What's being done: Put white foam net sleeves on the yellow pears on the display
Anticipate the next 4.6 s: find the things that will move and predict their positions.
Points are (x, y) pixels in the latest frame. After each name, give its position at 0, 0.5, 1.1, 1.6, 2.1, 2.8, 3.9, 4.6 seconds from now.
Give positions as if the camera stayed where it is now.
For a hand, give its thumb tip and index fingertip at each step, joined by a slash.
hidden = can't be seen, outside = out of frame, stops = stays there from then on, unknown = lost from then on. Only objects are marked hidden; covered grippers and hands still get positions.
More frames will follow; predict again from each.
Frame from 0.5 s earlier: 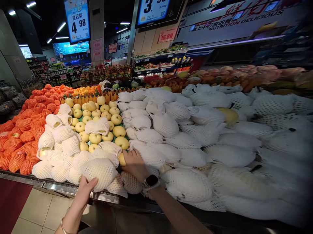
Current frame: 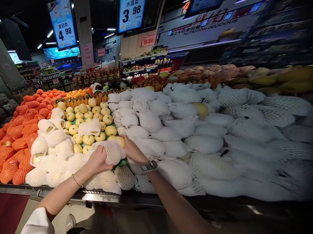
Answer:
yellow pear in white foam net: (110, 153) (117, 158) (122, 158) (118, 155) (120, 158) (125, 161) (120, 162) (122, 158)
yellow pear: (117, 142) (128, 134) (92, 141) stops
left hand: (113, 166)/(113, 154) (121, 169)/(126, 162) (91, 191)/(95, 194) (79, 198)/(85, 194) (98, 171)/(101, 172) (110, 161)/(115, 165) (118, 154)/(117, 153) (122, 152)/(120, 150)
right hand: (118, 144)/(119, 136) (130, 132)/(129, 131) (91, 147)/(89, 135) (120, 154)/(122, 149) (123, 161)/(120, 153) (133, 172)/(137, 161) (114, 166)/(125, 157) (117, 162)/(124, 157)

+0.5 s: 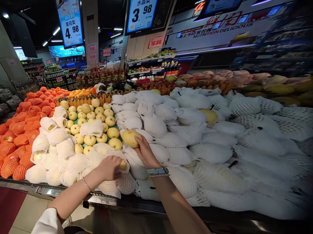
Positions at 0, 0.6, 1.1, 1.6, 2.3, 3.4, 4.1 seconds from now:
yellow pear in white foam net: (118, 161) (123, 161) (119, 158) (120, 161) (126, 165) (121, 165) (123, 162)
yellow pear: (131, 138) (94, 142) stops
left hand: (122, 173)/(128, 166) (90, 193)/(94, 196) (77, 199)/(84, 196) (98, 173)/(101, 174) (111, 164)/(116, 168) (120, 157)/(119, 156) (123, 155)/(121, 153)
right hand: (134, 136)/(132, 134) (91, 148)/(91, 136) (122, 157)/(123, 152) (124, 164)/(121, 156) (134, 176)/(139, 165) (115, 169)/(126, 161) (117, 165)/(125, 160)

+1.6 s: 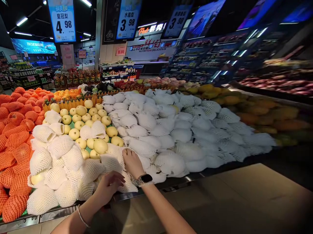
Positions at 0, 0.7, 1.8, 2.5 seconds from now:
yellow pear in white foam net: (125, 158) (136, 161) (132, 163) (131, 159)
left hand: (122, 179)/(123, 179) (128, 165)/(131, 167) (132, 156)/(130, 154) (132, 153)/(129, 151)
right hand: (129, 160)/(124, 153) (142, 170)/(145, 159) (127, 168)/(133, 157) (127, 163)/(131, 157)

